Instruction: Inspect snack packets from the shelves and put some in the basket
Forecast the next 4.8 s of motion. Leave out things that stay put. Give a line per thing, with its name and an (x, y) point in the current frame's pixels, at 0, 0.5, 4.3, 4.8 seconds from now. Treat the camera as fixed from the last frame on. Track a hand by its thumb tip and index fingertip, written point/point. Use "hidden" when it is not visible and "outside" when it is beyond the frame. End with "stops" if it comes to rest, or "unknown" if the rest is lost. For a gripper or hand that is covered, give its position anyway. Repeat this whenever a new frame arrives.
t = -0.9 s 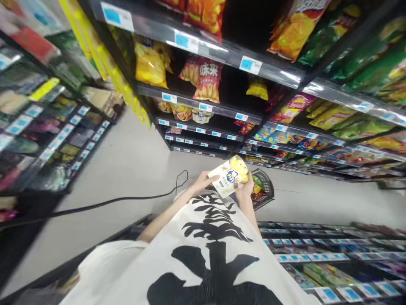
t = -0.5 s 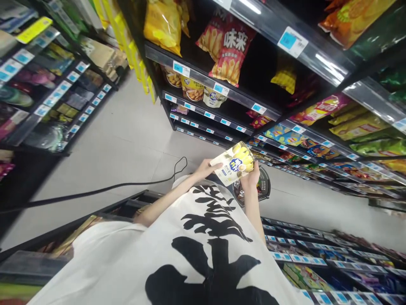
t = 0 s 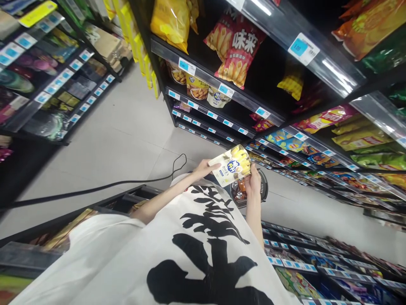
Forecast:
left hand: (221, 165)/(221, 165) (217, 161)/(217, 162) (229, 157)/(230, 159) (300, 267)/(278, 253)
right hand: (252, 164)/(249, 165) (247, 160)/(245, 162) (233, 158)/(234, 158) (232, 187)/(232, 186)

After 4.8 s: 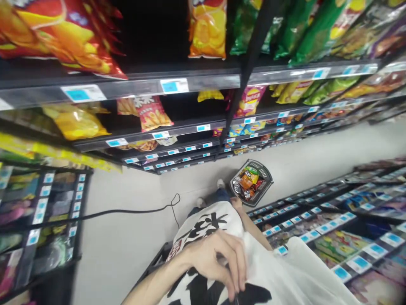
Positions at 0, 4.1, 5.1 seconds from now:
red and yellow potato stick pouch: hidden (212, 179) (203, 196)
right hand: (229, 198)/(229, 197) (218, 186)/(216, 181) (212, 215)/(210, 207)

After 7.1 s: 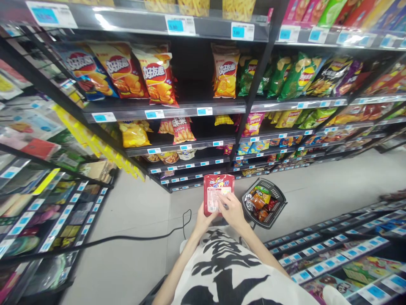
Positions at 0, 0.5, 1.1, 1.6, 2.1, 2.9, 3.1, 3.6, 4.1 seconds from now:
right hand: (220, 200)/(216, 195) (220, 201)/(215, 195) (222, 200)/(220, 189) (223, 199)/(222, 188) (222, 200)/(219, 189) (221, 200)/(218, 190) (220, 200)/(218, 190) (220, 201)/(218, 190) (221, 201)/(222, 188)

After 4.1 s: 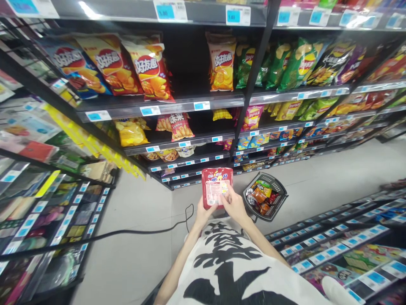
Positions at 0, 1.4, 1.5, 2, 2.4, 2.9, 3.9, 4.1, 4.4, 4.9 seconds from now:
right hand: (222, 196)/(223, 183) (223, 195)/(220, 193) (223, 196)/(220, 194) (221, 196)/(219, 191) (221, 197)/(218, 191) (222, 196)/(218, 192) (220, 197)/(217, 190) (220, 197)/(215, 193) stops

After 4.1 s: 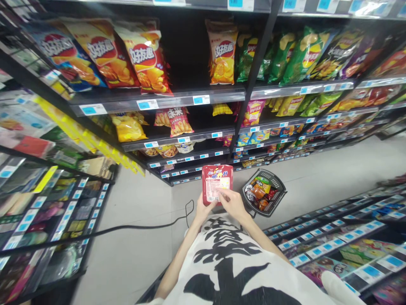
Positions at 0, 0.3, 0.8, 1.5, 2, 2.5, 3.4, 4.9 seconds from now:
left hand: (217, 199)/(212, 189) (217, 199)/(212, 189) (217, 199)/(212, 188) (217, 200)/(212, 189) (218, 200)/(213, 189) (217, 200)/(212, 189) (215, 197)/(203, 183) (208, 197)/(209, 191)
right hand: (220, 194)/(215, 190) (220, 194)/(215, 190) (220, 194)/(215, 191) (219, 195)/(214, 188) (221, 194)/(217, 190) (218, 196)/(214, 194) (222, 191)/(223, 187) (224, 189)/(224, 185)

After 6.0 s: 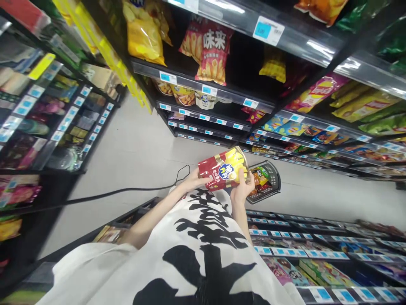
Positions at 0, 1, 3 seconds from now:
red and yellow potato stick pouch: (223, 169) (228, 167) (226, 119)
left hand: (211, 179)/(213, 168) (218, 180)/(222, 165) (219, 153)/(213, 150)
right hand: (242, 169)/(244, 168) (246, 164)/(246, 165) (227, 118)/(233, 115)

